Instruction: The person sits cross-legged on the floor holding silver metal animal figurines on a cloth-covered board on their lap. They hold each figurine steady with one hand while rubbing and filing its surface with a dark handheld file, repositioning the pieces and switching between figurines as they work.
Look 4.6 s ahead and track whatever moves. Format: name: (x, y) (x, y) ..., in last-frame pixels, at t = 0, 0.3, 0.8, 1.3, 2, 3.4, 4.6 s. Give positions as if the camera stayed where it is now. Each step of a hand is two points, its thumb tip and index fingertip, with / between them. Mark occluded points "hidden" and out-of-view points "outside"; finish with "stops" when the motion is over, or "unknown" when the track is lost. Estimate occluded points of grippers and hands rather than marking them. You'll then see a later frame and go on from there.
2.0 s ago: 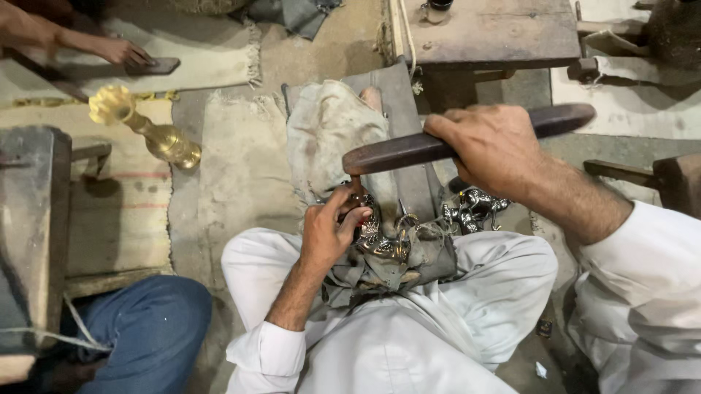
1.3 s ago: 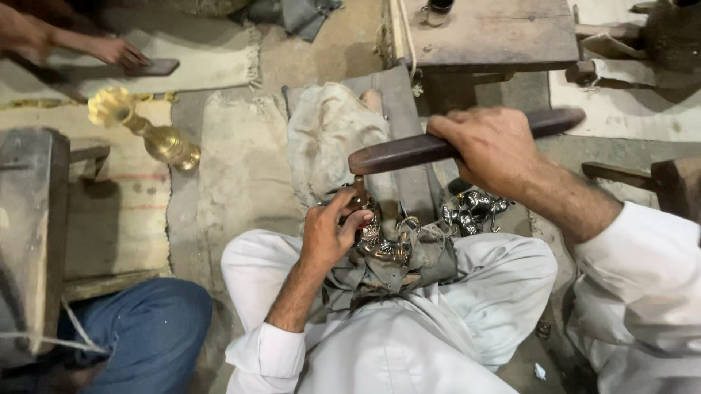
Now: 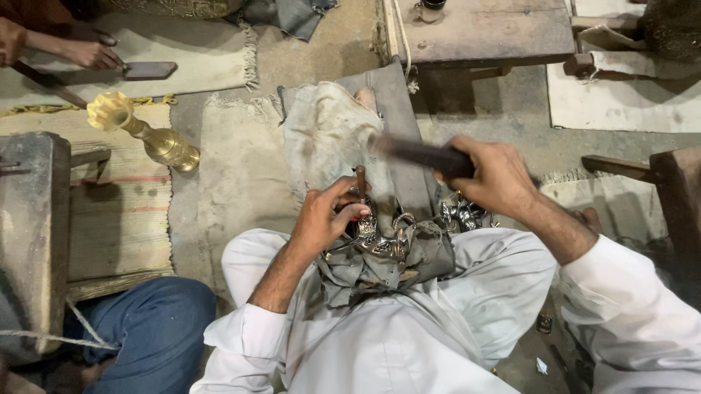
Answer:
dark flat wooden striking stick: (455, 163) (460, 149) (460, 146) (461, 143) (454, 176) (476, 162) (463, 209)
small brown-handled chisel: (361, 186) (362, 186) (364, 188) (365, 188) (365, 184) (378, 188) (388, 189)
left hand: (365, 208)/(365, 185) (364, 206)/(362, 181) (366, 207)/(364, 184) (367, 208)/(363, 184) (366, 205)/(367, 181) (370, 209)/(377, 183) (377, 211)/(385, 188)
right hand: (442, 178)/(445, 156) (461, 164)/(450, 141) (458, 154)/(447, 136) (461, 152)/(448, 129) (446, 201)/(451, 180) (479, 174)/(471, 147) (455, 226)/(463, 201)

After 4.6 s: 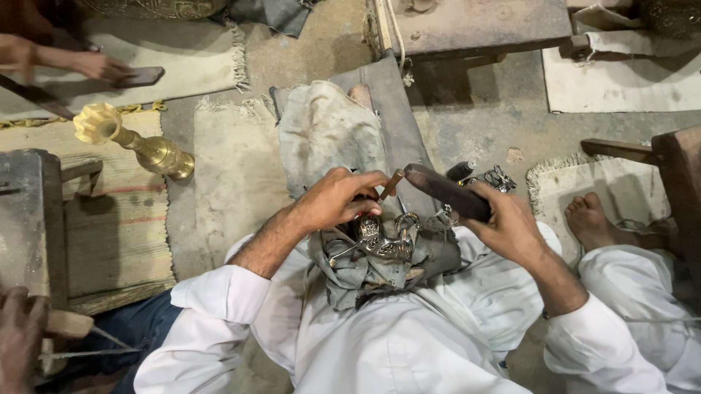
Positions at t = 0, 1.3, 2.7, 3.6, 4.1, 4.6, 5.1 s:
dark flat wooden striking stick: (466, 202) (483, 173) (456, 205) (422, 124) (415, 124) (427, 132) (424, 134)
small brown-handled chisel: (389, 187) (389, 187) (354, 178) (356, 177) stops
left hand: (379, 210)/(386, 186) (380, 208)/(386, 186) (365, 195)/(352, 173) (366, 195)/(350, 175) (366, 192)/(352, 173) stops
right hand: (458, 220)/(466, 194) (486, 189)/(476, 160) (442, 223)/(437, 201) (429, 145)/(419, 116) (420, 140)/(409, 111) (421, 144)/(410, 120) (428, 148)/(415, 126)

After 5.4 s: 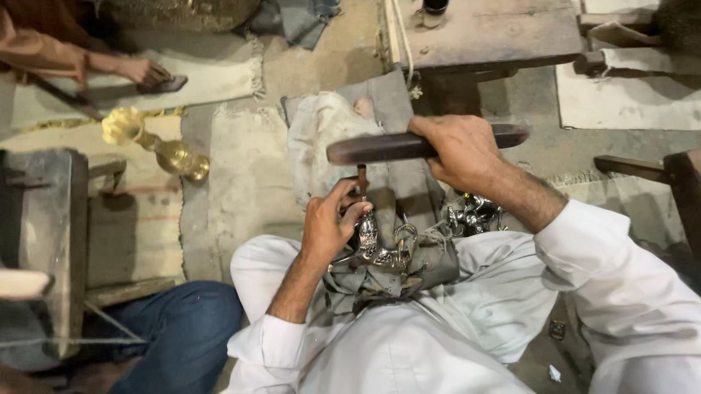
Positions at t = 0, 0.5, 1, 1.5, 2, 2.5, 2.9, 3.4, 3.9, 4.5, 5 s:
dark flat wooden striking stick: (428, 143) (438, 158) (440, 148) (438, 151) (445, 146) (464, 156) (459, 152) (418, 126) (444, 160) (464, 147) (464, 153)
small brown-handled chisel: (363, 184) (355, 194) (356, 192) (358, 192) (361, 196) (362, 201) (362, 197) (345, 193) (350, 184) (364, 186) (366, 188)
left hand: (369, 204)/(359, 179) (363, 206)/(355, 185) (361, 209)/(351, 188) (362, 208)/(355, 186) (363, 212)/(356, 188) (360, 213)/(359, 187) (359, 213)/(358, 186) (355, 211)/(345, 193) (362, 205)/(356, 181) (367, 207)/(364, 183) (367, 206)/(364, 182)
right hand: (431, 153)/(419, 132) (442, 173)/(427, 150) (445, 160)/(424, 140) (441, 158)/(427, 139) (454, 161)/(446, 134) (468, 170)/(452, 147) (464, 166)/(445, 143) (421, 137)/(401, 114) (435, 184)/(441, 164) (464, 163)/(453, 132) (465, 169)/(453, 142)

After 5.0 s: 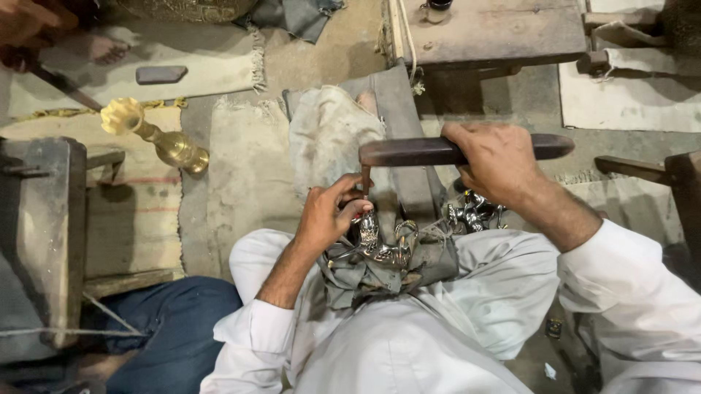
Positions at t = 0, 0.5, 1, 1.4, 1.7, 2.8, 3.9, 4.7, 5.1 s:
dark flat wooden striking stick: (466, 150) (472, 156) (437, 136) (454, 126) (432, 126) (455, 198) (480, 217) (477, 215) (485, 216)
small brown-handled chisel: (366, 184) (364, 181) (353, 183) (352, 182) (354, 183) (350, 173) (399, 202) stops
left hand: (367, 201)/(364, 177) (368, 202)/(363, 177) (360, 205)/(353, 184) (359, 203)/(356, 183) (360, 204)/(357, 186) (360, 203)/(358, 180) (384, 221)/(395, 198) stops
right hand: (466, 166)/(455, 139) (471, 168)/(452, 143) (432, 151)/(428, 123) (440, 141)/(419, 116) (435, 145)/(423, 119) (443, 225)/(446, 208) (477, 227)/(482, 198) (477, 227)/(482, 200) (484, 226)/(482, 197)

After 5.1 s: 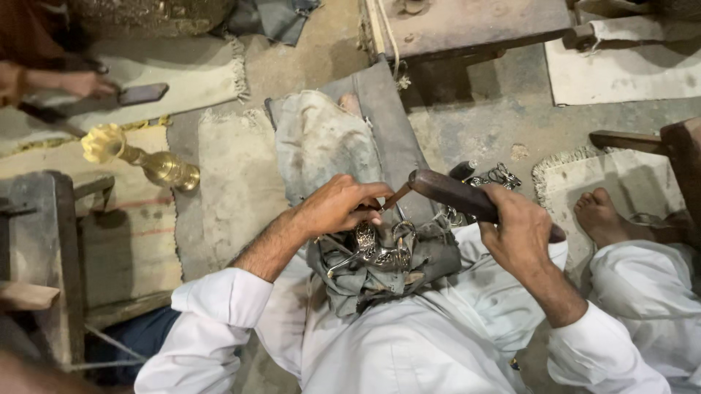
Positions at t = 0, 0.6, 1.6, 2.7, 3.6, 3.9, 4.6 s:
dark flat wooden striking stick: (485, 206) (464, 222) (475, 174) (481, 174) (469, 164) (467, 159) (471, 151)
small brown-handled chisel: (395, 197) (337, 171) (382, 182) (378, 187) (379, 181) stops
left hand: (382, 218)/(392, 195) (350, 198)/(346, 177) (380, 206)/(379, 182) stops
right hand: (485, 216)/(481, 187) (449, 244)/(454, 229) (474, 188)/(463, 153) (483, 189)/(469, 162) (467, 180)/(452, 151) (463, 172)/(457, 146) (470, 167)/(468, 141)

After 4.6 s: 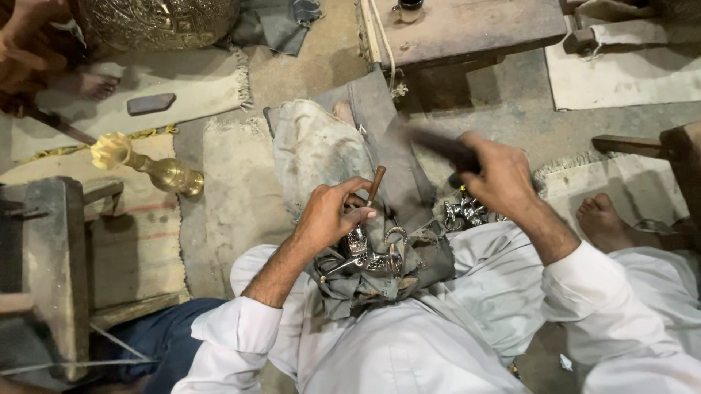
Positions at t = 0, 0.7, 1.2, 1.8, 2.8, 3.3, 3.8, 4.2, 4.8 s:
dark flat wooden striking stick: (466, 156) (452, 165) (454, 141) (457, 157) (450, 182) (461, 186) (465, 178) (471, 171) (474, 203)
small brown-handled chisel: (375, 187) (369, 189) (370, 190) (369, 190) (360, 182) (389, 194) stops
left hand: (371, 214)/(370, 187) (375, 214)/(365, 192) (375, 215)/(364, 191) (374, 215)/(366, 191) (371, 209)/(362, 184) (385, 223)/(385, 194) stops
right hand: (464, 173)/(462, 147) (446, 177)/(448, 157) (450, 159)/(455, 133) (457, 172)/(453, 153) (448, 204)/(448, 186) (449, 204)/(455, 179) (461, 200)/(457, 176) (459, 196)/(463, 177) (473, 216)/(464, 187)

